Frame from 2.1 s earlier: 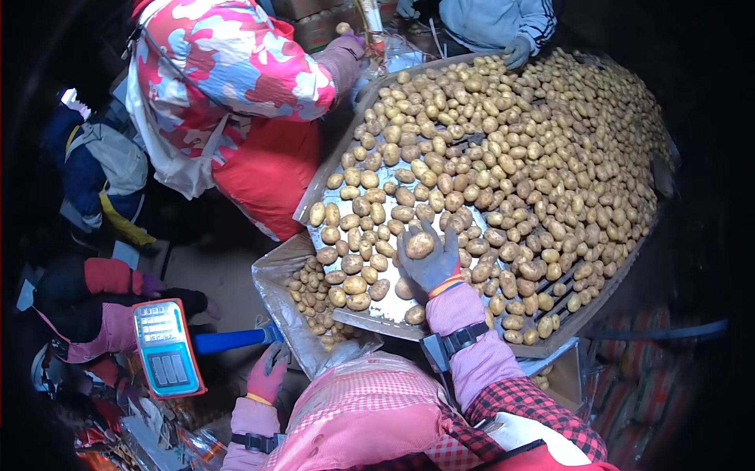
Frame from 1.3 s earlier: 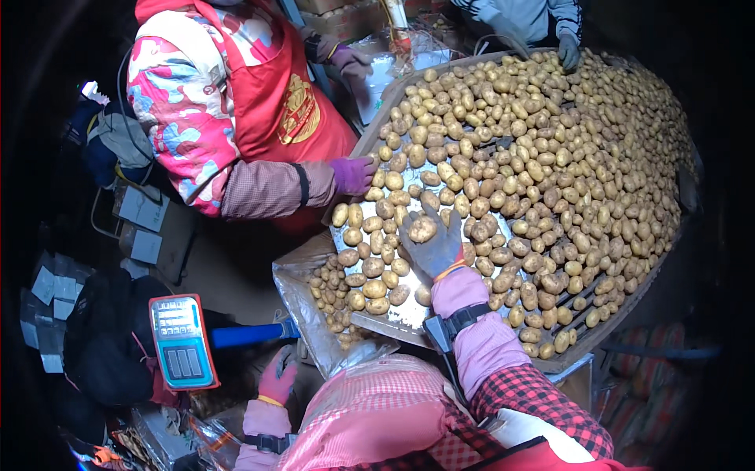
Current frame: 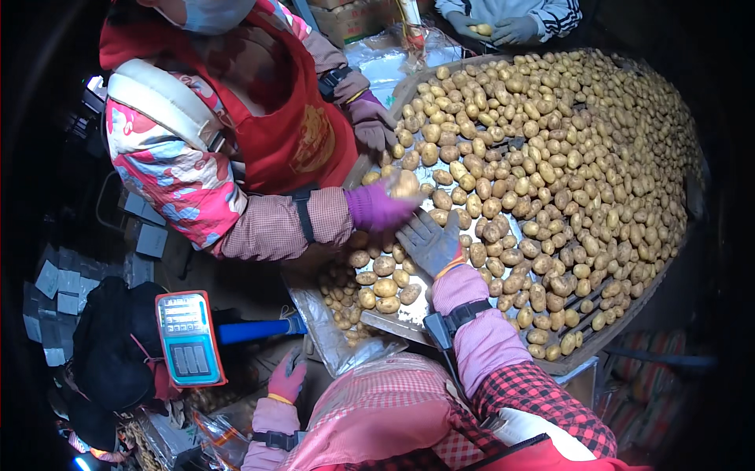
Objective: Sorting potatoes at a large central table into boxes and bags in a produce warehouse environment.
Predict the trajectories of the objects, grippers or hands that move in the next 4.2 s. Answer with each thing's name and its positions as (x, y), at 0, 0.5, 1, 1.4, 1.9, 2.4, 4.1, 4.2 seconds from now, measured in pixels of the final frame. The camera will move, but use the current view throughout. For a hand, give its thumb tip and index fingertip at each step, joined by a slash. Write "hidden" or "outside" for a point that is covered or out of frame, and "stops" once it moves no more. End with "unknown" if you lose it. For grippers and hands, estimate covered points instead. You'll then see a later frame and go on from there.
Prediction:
left hand: (303, 364)/(296, 349) (306, 358)/(299, 344) (324, 335)/(319, 319) (364, 320)/(352, 292) (340, 336)/(339, 326) (354, 371)/(355, 357) (436, 336)/(452, 311) (436, 336)/(452, 311)
right hand: (454, 213)/(415, 212) (403, 269)/(382, 275) (472, 287)/(456, 279) (553, 333)/(542, 322) (561, 338)/(547, 327) (563, 341)/(550, 330) (558, 298)/(576, 282) (552, 294)/(568, 278)

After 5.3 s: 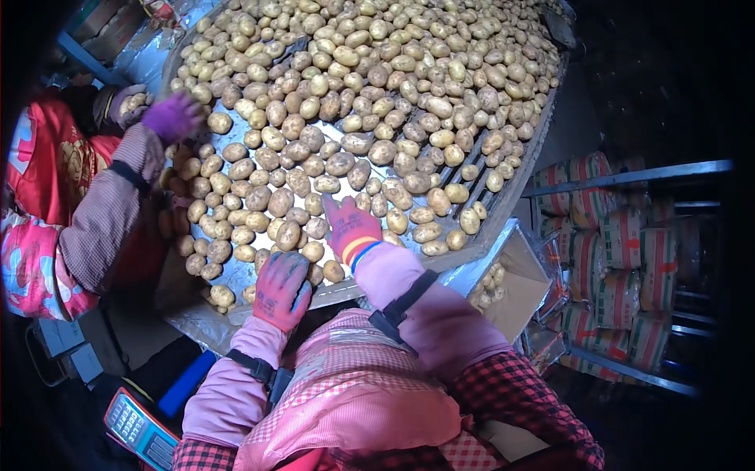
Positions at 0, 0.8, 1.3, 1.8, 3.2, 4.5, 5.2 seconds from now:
pair of large potatoes: hidden (394, 190) (421, 212) (467, 346) hidden hidden hidden
left hand: (307, 290)/(306, 262) (309, 290)/(309, 265) (310, 287)/(309, 268) (290, 273)/(294, 254) (315, 328)/(326, 307) (310, 316)/(309, 285) (303, 298)/(304, 272)
right hand: (331, 238)/(331, 202) (394, 205)/(402, 176) (424, 199)/(412, 183) (482, 345)/(469, 323) (422, 198)/(448, 166) (436, 219)/(456, 189) (329, 260)/(316, 231)

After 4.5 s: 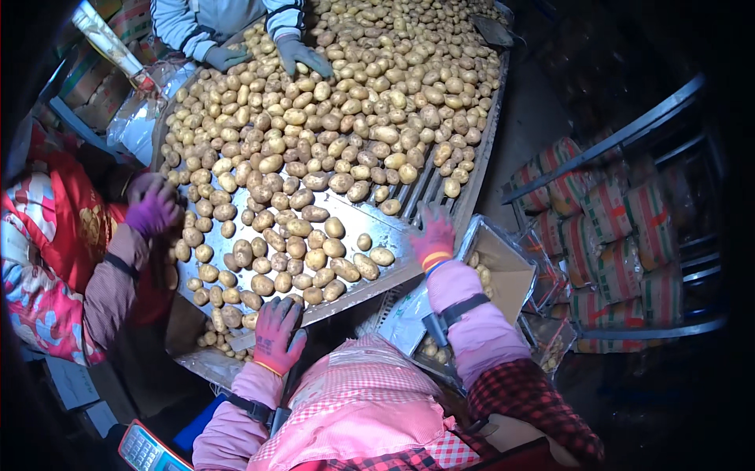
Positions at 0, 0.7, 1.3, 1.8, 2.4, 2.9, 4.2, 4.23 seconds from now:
yellow oval potato: hidden (381, 256) (367, 251) hidden hidden hidden hidden hidden
left hand: (303, 337)/(297, 307) (295, 320)/(292, 297) (289, 315)/(289, 294) (283, 308)/(284, 291) (276, 369)/(277, 352) (271, 375)/(268, 359) (242, 394)/(236, 381) (241, 395)/(236, 381)
right hand: (405, 234)/(417, 203) (314, 286)/(298, 261) (363, 260)/(361, 234) (437, 347)/(445, 325) (433, 351)/(432, 333) (444, 344)/(442, 326) (327, 280)/(316, 261) (308, 275)/(296, 257)

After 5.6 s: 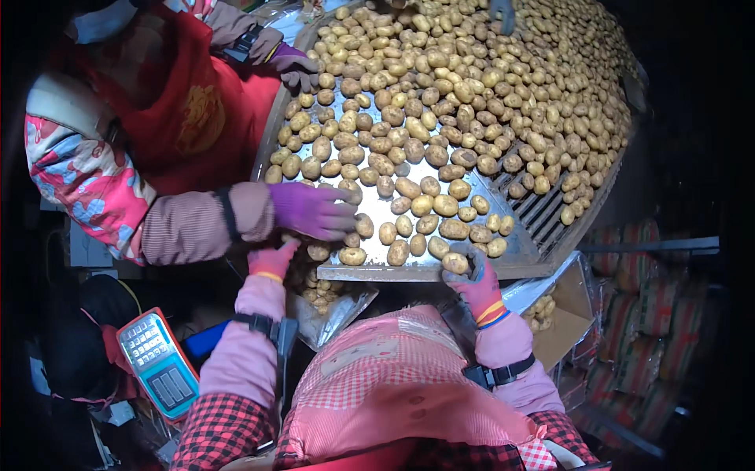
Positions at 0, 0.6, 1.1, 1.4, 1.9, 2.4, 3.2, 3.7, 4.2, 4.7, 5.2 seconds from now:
small yellow potato: (455, 263) (432, 301) (498, 354) (523, 373) hidden hidden hidden hidden hidden hidden hidden
oblong yellow potato: hidden (392, 286) (480, 311) (536, 357) hidden hidden hidden hidden hidden hidden hidden
large round brown potato: hidden hidden hidden hidden hidden hidden hidden (429, 242) (429, 242) (429, 242) (458, 241)
left hand: (299, 244)/(283, 248) (374, 290)/(393, 285) (450, 300)/(447, 307) (428, 272)/(431, 277) (393, 269)/(402, 268) (376, 272)/(383, 275) (362, 286)/(367, 289) (365, 264)/(371, 266) (352, 267)/(362, 271) (369, 269)/(375, 276) (372, 266)/(380, 273)
right hand: (441, 274)/(451, 248) (427, 295)/(411, 264) (480, 325)/(477, 293) (544, 364)/(539, 352) (542, 343)/(535, 332) (479, 259)/(501, 217) (545, 142)/(548, 140) (512, 195)/(518, 178) (514, 209)/(525, 184) (463, 233)/(461, 201) (488, 222)/(453, 226)

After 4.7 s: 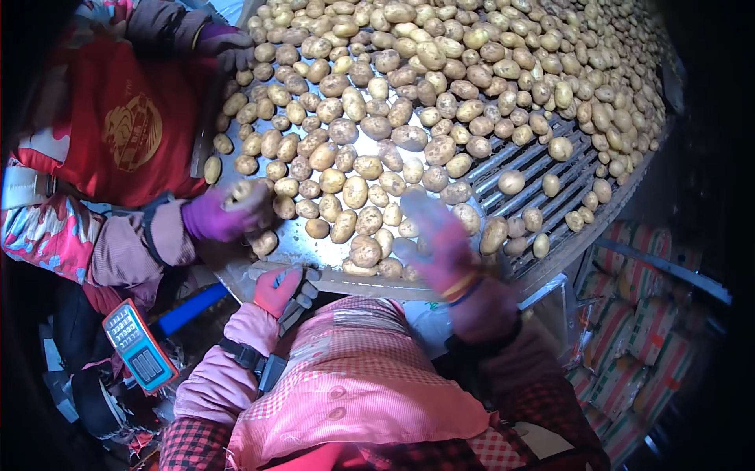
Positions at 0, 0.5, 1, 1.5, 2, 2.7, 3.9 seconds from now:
large round brown potato: (366, 251) (395, 255) (495, 336) hidden hidden hidden hidden
tan oval potato: hidden (529, 222) (529, 222) (530, 223) (608, 330) hidden hidden
long tan potato: (493, 234) (493, 234) (493, 234) (493, 234) (493, 234) (502, 294) hidden
right hand: (401, 246)/(403, 206) (429, 243)/(389, 237) (510, 338)/(496, 325) (494, 248)/(531, 229) (616, 328)/(618, 322) (546, 313)/(508, 265) (434, 209)/(468, 194)

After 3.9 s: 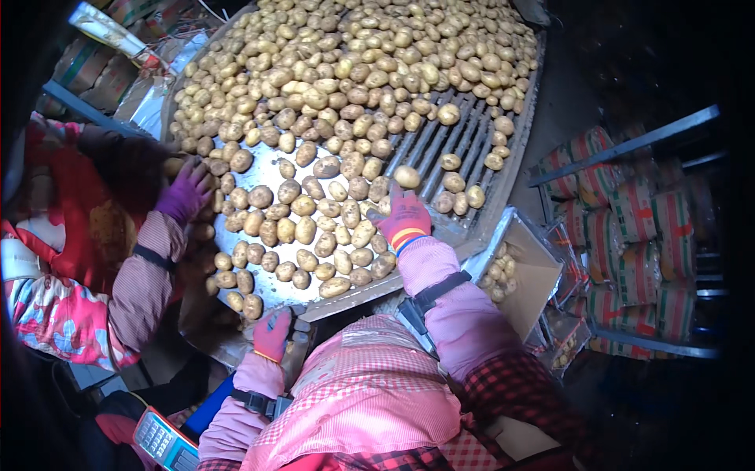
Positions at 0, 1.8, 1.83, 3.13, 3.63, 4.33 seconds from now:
right hand: (373, 216)/(395, 192) (498, 274)/(499, 266) (490, 269)/(490, 254) (413, 200)/(415, 179) (441, 197)/(460, 179) (403, 151)/(403, 136)

